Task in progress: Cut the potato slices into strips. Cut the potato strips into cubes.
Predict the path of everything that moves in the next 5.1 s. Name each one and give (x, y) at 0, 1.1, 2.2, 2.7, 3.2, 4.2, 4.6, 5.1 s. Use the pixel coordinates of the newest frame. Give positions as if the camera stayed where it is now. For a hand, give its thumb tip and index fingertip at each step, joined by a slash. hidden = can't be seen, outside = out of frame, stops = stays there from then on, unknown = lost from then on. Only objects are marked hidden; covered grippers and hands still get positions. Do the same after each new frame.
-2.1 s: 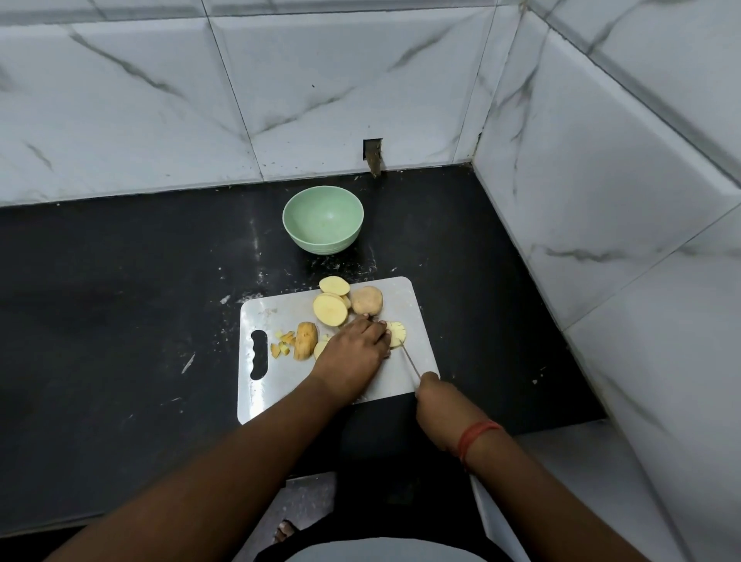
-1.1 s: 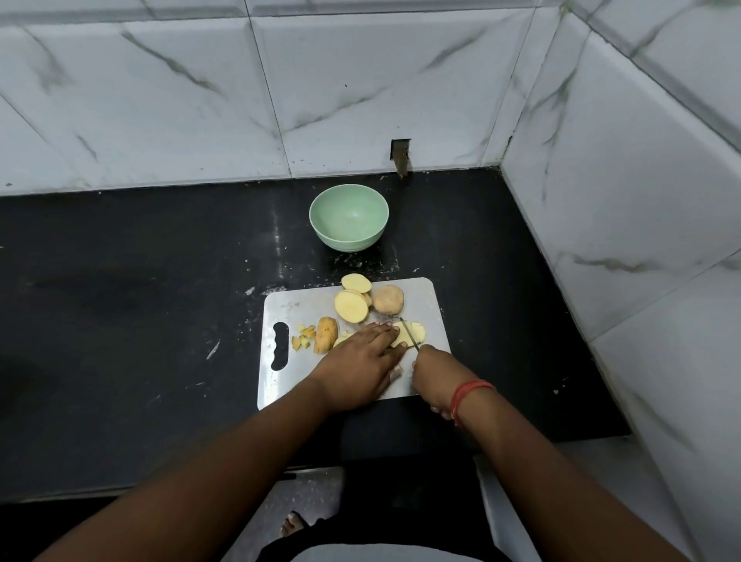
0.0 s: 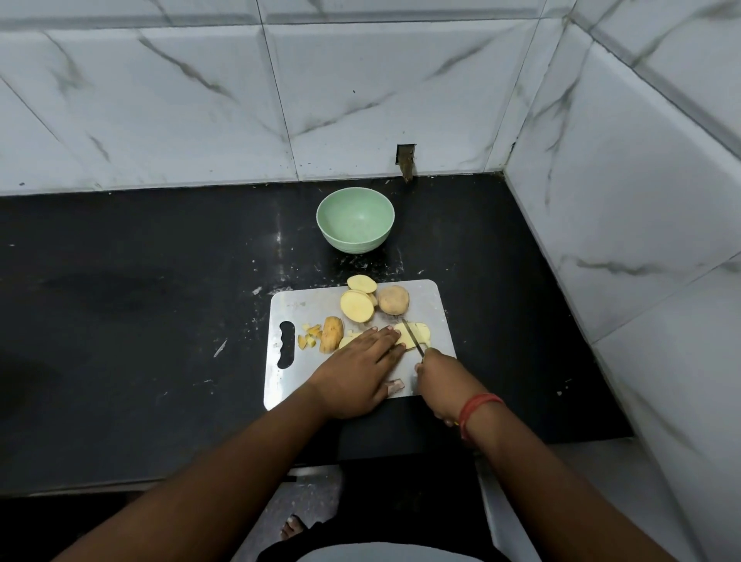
yellow-handled knife: (424, 356) (438, 394) (409, 363) (413, 382) (440, 382) (412, 319) (411, 321) (408, 324)
bunch of pale potato strips and cubes: (412, 335) (412, 335) (412, 335) (412, 335) (412, 335) (373, 354) (358, 353) (346, 341)
left hand: (399, 378)/(399, 341) (399, 378)/(399, 341) (392, 378)/(392, 344) (394, 378)/(393, 343) (386, 370)/(379, 335) (326, 346)/(312, 315) (331, 340)/(332, 310) (328, 336)/(332, 319)
right hand: (426, 373)/(426, 367) (433, 402)/(437, 411) (410, 378)/(409, 383) (415, 401)/(415, 397) (432, 388)/(438, 399) (409, 327)/(398, 324) stops

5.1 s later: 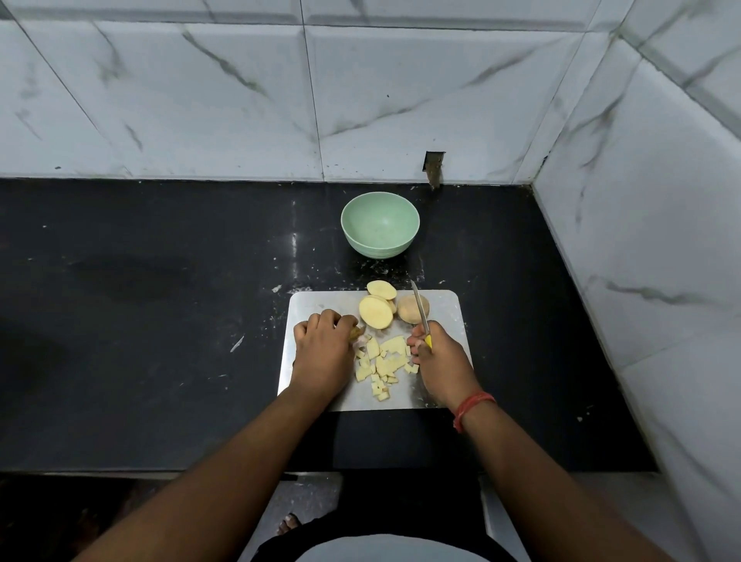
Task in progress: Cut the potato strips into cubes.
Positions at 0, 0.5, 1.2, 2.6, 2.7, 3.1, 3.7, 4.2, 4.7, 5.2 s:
yellow-handled knife: (427, 335) (431, 331) (477, 335) (457, 341) (458, 344) (455, 343) (473, 338) (456, 333) (472, 343) (455, 369)
stack of half-round potato slices: (355, 331) (350, 327) (454, 345) (417, 353) (417, 353) (418, 352) (419, 330) (410, 332) stops
left hand: (345, 340)/(350, 323) (341, 343)/(342, 309) (453, 353)/(448, 330) (403, 322)/(396, 297) (401, 316)/(397, 283) (384, 325)/(388, 300) (407, 348)/(417, 331) (431, 381)/(433, 356) (445, 392)/(438, 352) (434, 396)/(436, 359)
right hand: (424, 340)/(411, 335) (426, 338)/(414, 333) (467, 343)/(460, 330) (445, 350)/(438, 344) (444, 353)/(439, 345) (443, 351)/(437, 344) (463, 347)/(456, 339) (451, 343)/(439, 335) (462, 338)/(455, 329) (459, 390)/(460, 375)

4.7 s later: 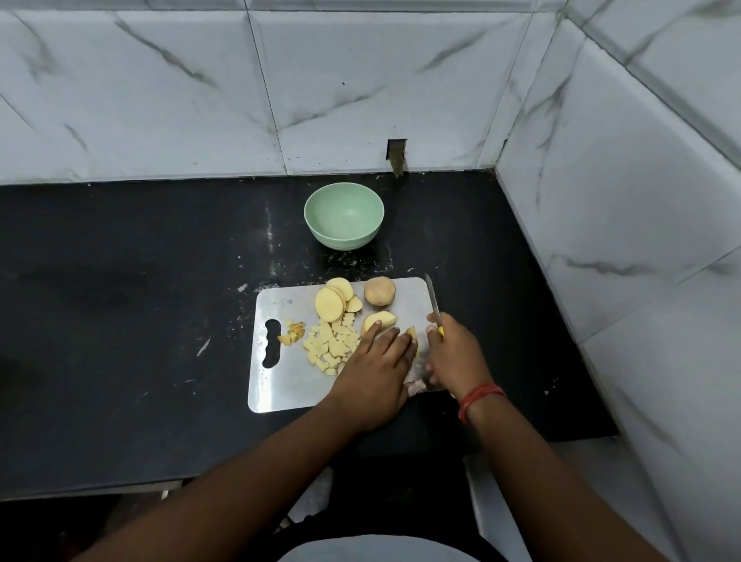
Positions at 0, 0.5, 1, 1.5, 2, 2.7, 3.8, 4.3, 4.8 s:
yellow-handled knife: (440, 328) (425, 354) (426, 356) (427, 357) (427, 356) (436, 391) (440, 352) (443, 363) (431, 365)
right hand: (430, 324)/(424, 315) (429, 375)/(430, 360) (423, 382)/(431, 363) (427, 379)/(431, 365) (425, 381)/(429, 366) (440, 413)/(441, 404) (442, 362)/(441, 364) (440, 368)/(441, 375) (429, 382)/(431, 381)

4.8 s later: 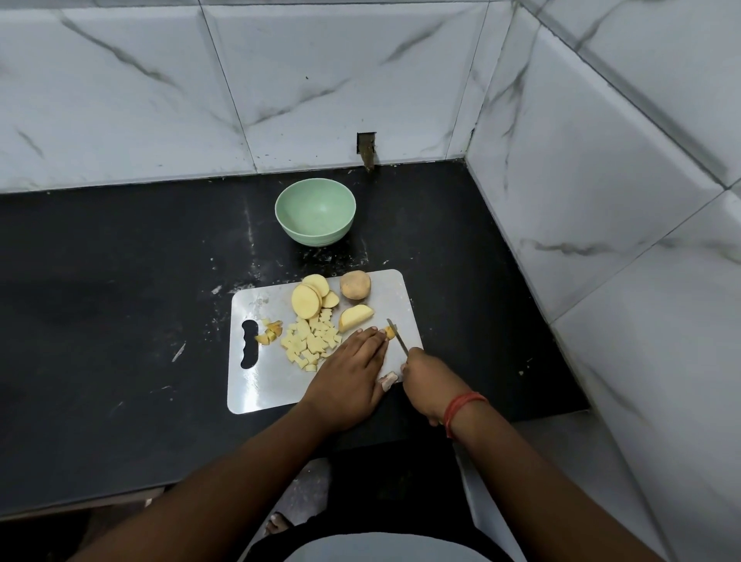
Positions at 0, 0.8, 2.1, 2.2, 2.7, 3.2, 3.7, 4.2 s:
yellow-handled knife: (409, 355) (400, 354) (406, 369) (401, 363) (397, 371) (431, 350) (419, 339) (416, 333)
left hand: (388, 374)/(383, 338) (387, 368)/(379, 335) (381, 368)/(372, 338) (380, 367)/(371, 339) (379, 364)/(372, 337) (408, 362)/(404, 326) (368, 369)/(364, 341) (344, 315)/(349, 301)
right hand: (407, 371)/(410, 369) (403, 373)/(406, 362) (406, 383)/(410, 385) (407, 380)/(405, 377) (402, 391)/(401, 385) (423, 351)/(427, 363) (410, 340)/(417, 356) (407, 334)/(414, 351)

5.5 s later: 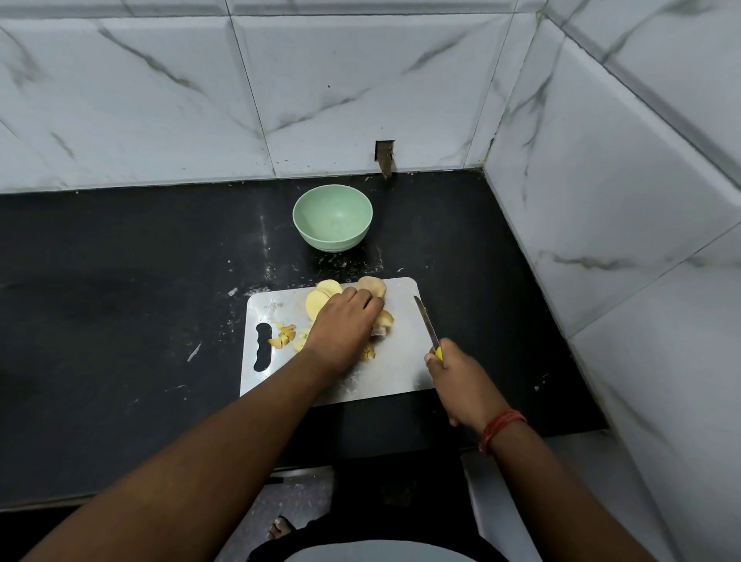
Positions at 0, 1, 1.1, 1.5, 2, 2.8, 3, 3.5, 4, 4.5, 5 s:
yellow-handled knife: (438, 349) (411, 351) (409, 354) (408, 349) (406, 348) (418, 331) (409, 313) (393, 303) (412, 299) (408, 304) (406, 307)
left hand: (366, 324)/(371, 309) (365, 321)/(374, 300) (369, 322)/(373, 301) (372, 320)/(374, 301) (370, 319)/(374, 298) (372, 323)/(378, 301) (372, 336)/(377, 309) (367, 329)/(379, 299) (378, 309)/(378, 299) stops
right hand: (427, 350)/(431, 361) (405, 356)/(408, 364) (403, 358)/(407, 367) (397, 353)/(400, 365) (396, 356)/(393, 359) (408, 335)/(406, 340) (403, 329)/(398, 314) (390, 319)/(390, 309) (390, 313)/(395, 314) (392, 312)/(389, 321) (396, 315)/(398, 324)

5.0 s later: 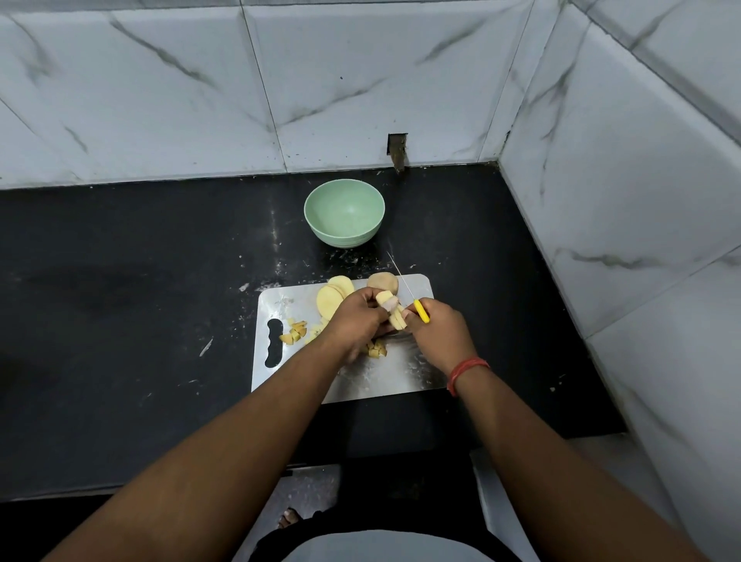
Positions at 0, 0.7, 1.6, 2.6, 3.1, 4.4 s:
yellow-handled knife: (418, 305) (435, 312) (428, 309) (432, 315) (443, 328) (432, 357)
stack of half-round potato slices: (390, 308) (408, 314) (408, 317) (406, 314) (393, 313) (393, 313)
half-round potato slice: hidden hidden (410, 335) (424, 336) (423, 345) (419, 337)
left hand: (394, 305)/(394, 302) (412, 328)/(402, 313) (400, 344)/(405, 322) (397, 341)/(394, 331) (413, 371)/(416, 351) (412, 376)/(415, 348)
right hand: (407, 312)/(410, 322) (422, 330)/(415, 324) (416, 325)/(418, 324) (415, 334)/(421, 338) (436, 339)/(436, 348) (430, 379)/(431, 375)

